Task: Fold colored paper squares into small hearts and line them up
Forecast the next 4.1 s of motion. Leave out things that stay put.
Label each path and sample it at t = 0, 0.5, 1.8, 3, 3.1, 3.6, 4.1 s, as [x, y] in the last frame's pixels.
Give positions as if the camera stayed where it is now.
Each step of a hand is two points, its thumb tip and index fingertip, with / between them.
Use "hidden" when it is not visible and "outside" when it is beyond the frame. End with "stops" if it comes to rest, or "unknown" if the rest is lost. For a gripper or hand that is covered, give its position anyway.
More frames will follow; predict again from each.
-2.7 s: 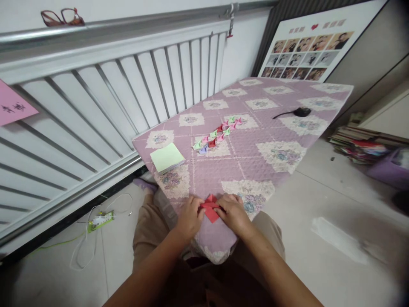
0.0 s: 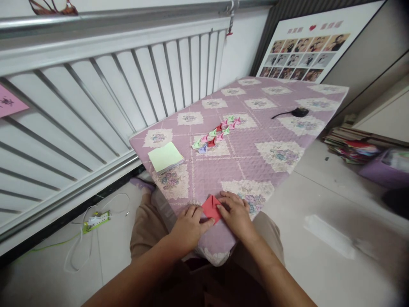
left hand: [204, 228]/[214, 220] [205, 227]/[214, 220] [204, 227]/[216, 220] [202, 217]/[209, 210] [204, 211]/[206, 203] [207, 210]/[206, 204] [207, 211]/[207, 201]
right hand: [219, 204]/[217, 202] [219, 208]/[216, 204] [223, 219]/[215, 213] [218, 214]/[216, 212] [218, 213]/[216, 204] stops

